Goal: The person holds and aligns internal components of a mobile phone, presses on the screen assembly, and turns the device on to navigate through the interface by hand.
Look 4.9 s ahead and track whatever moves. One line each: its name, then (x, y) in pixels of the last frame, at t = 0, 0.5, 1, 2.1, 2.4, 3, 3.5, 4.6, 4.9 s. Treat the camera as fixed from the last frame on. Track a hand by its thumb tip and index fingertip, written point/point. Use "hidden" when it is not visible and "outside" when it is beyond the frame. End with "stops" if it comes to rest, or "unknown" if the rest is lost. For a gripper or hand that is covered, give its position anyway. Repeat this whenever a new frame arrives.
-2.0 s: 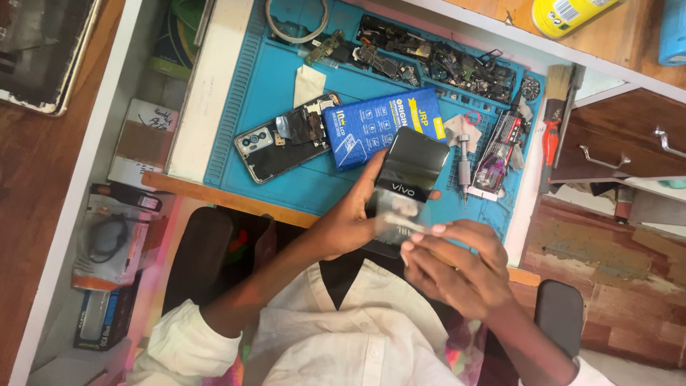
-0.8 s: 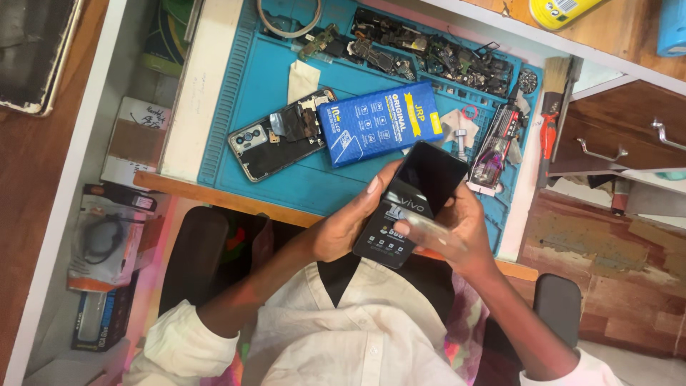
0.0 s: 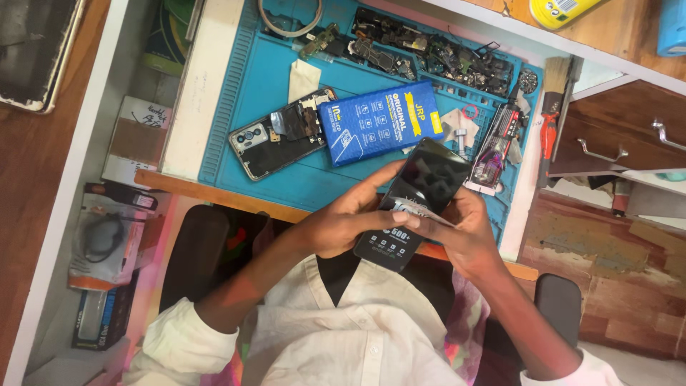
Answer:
left hand: (403, 215)/(416, 162) (398, 203)/(412, 163) (395, 208)/(412, 163) (407, 231)/(418, 164) (414, 245)/(422, 162) (416, 246)/(425, 173) (404, 206)/(426, 174) (381, 175)/(430, 185) (385, 177)/(431, 188)
right hand: (412, 222)/(414, 190) (412, 214)/(415, 193) (416, 206)/(416, 206) (413, 212)/(423, 179) (426, 198)/(423, 192) (459, 179)/(434, 192) (456, 188)/(430, 156) (412, 200)/(435, 147) (437, 182)/(437, 145)

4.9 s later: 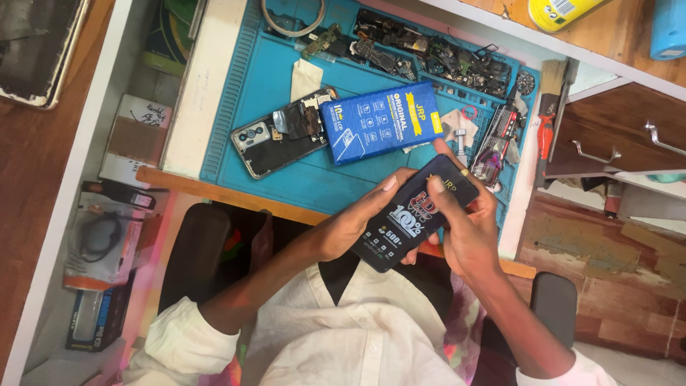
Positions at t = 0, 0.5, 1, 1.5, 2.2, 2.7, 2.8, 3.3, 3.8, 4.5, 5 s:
black smartphone with printed screen film: (414, 212) (407, 215) (412, 215) (414, 218) (411, 220) (410, 232) (409, 229) (376, 163) (376, 167) (376, 164) (374, 162)
left hand: (388, 177)/(433, 188) (381, 170)/(434, 182) (376, 170)/(428, 182) (383, 172)/(435, 186) (390, 176)/(438, 195) (385, 178)/(440, 203) (381, 171)/(439, 198) (332, 136)/(377, 121) (337, 144)/(393, 142) (335, 135)/(394, 131) (335, 132)/(391, 124)
right hand: (438, 182)/(438, 146) (450, 184)/(430, 155) (392, 212)/(429, 181) (415, 195)/(430, 184) (435, 185)/(436, 189) (525, 156)/(491, 175) (512, 158)/(475, 170) (432, 184)/(414, 178) (420, 195)/(421, 171) (410, 205)/(412, 168) (386, 241)/(408, 163)

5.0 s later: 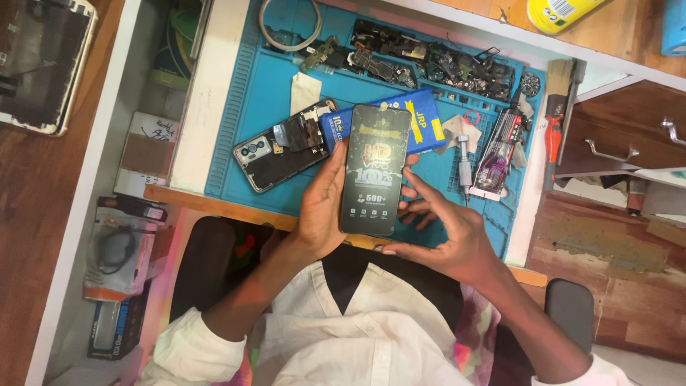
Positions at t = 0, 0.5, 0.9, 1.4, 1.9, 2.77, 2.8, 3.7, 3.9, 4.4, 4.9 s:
left hand: (334, 143)/(390, 133) (335, 142)/(391, 134) (340, 142)/(394, 137) (344, 147)/(392, 137) (340, 143)/(394, 138) (346, 143)/(395, 134) (346, 143)/(395, 134) (347, 145)/(395, 136) (348, 145)/(395, 138) (346, 149)/(395, 146) (347, 144)/(394, 140)
right hand: (390, 249)/(410, 171) (392, 241)/(411, 171) (387, 244)/(406, 186) (386, 245)/(401, 189) (385, 249)/(395, 197) (390, 244)/(408, 208) (390, 244)/(408, 208) (392, 242)/(405, 192) (389, 247)/(404, 190) (400, 245)/(419, 179) (400, 236)/(418, 176)

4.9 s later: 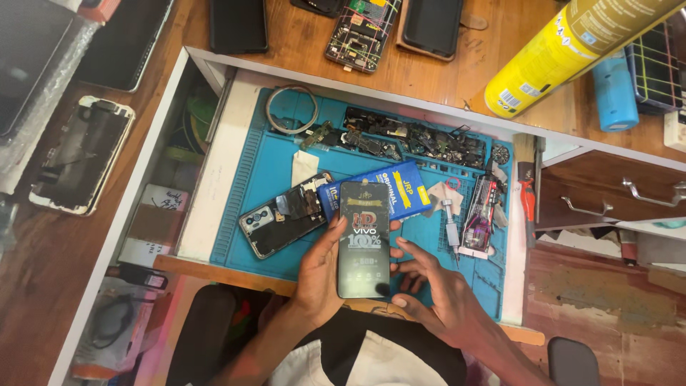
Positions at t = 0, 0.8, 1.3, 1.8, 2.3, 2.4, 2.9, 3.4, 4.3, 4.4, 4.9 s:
black smartphone with printed screen film: (364, 240) (363, 239) (364, 237) (363, 237) (364, 238) (363, 239) (363, 239) (363, 240) (369, 240) (379, 246) (401, 261)
left hand: (338, 218)/(379, 211) (336, 214)/(378, 209) (339, 214)/(379, 205) (341, 216)/(374, 205) (341, 217)/(374, 208) (340, 218)/(373, 208) (343, 220)/(372, 209) (344, 219)/(372, 207) (344, 227)/(371, 199) (353, 229)/(377, 203) (390, 246)/(357, 190)
right hand: (395, 299)/(405, 241) (407, 282)/(414, 231) outside (436, 218)/(428, 188) (410, 265)/(417, 229) (410, 265)/(417, 228) (401, 272)/(405, 236) (400, 276)/(403, 240) (438, 260)/(411, 233) (431, 263)/(397, 237) (439, 274)/(407, 239)

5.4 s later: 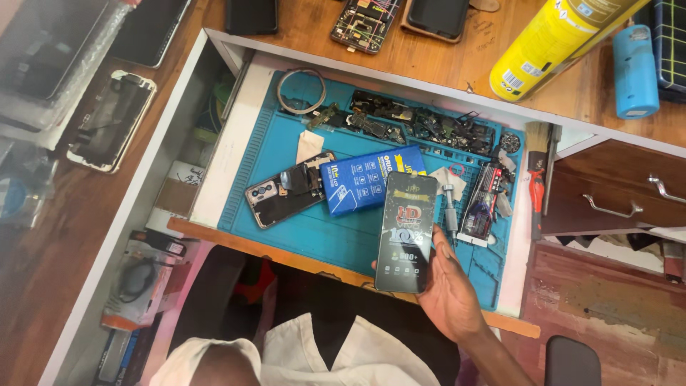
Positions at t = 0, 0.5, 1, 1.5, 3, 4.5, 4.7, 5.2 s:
black smartphone with printed screen film: (406, 233) (409, 230) (405, 231) (404, 230) (395, 231) (398, 234) (398, 231) (375, 220)
disassembled phone with exposed internals: (290, 190) (290, 190) (290, 190) (290, 190) (280, 171) (272, 174) stops
blue JRP screen box: (374, 181) (374, 181) (374, 181) (374, 181) (374, 181) (368, 167) stops
left hand: (372, 349)/(366, 263) (369, 360)/(366, 275) (379, 327)/(380, 247) (376, 304)/(376, 222) (297, 192)/(275, 136) (370, 207)/(377, 155) (353, 191)/(389, 194) (335, 199)/(384, 197)
right hand: (443, 246)/(410, 217) (445, 247)/(417, 216) (442, 240)/(411, 219) (442, 244)/(410, 217) (430, 250)/(404, 216) (435, 253)/(406, 218) (435, 247)/(407, 214) (415, 239)/(391, 214)

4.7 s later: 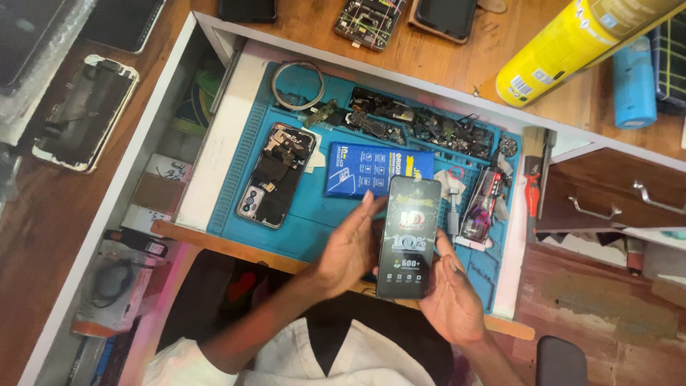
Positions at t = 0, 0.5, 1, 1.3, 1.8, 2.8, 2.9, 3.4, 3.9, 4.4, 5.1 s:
black smartphone with printed screen film: (408, 238) (383, 225) (386, 233) (378, 227) (382, 230) stops
left hand: (361, 194)/(396, 197) (342, 202)/(394, 201) (344, 208)/(394, 207) (336, 200)/(392, 193) (345, 205)/(398, 201) (354, 212)/(401, 209) (354, 213)/(401, 213) (356, 213)/(402, 214) (353, 208)/(399, 203) (353, 210)/(399, 205) (356, 212)/(401, 213)
right hand: (450, 259)/(416, 219) (426, 248)/(397, 217) (426, 251)/(416, 227) (393, 296)/(403, 266) (396, 284)/(404, 250) (411, 281)/(415, 239) (409, 281)/(415, 234) (402, 284)/(407, 233) (426, 308)/(403, 269) (425, 291)/(402, 261) (417, 280)/(409, 236)

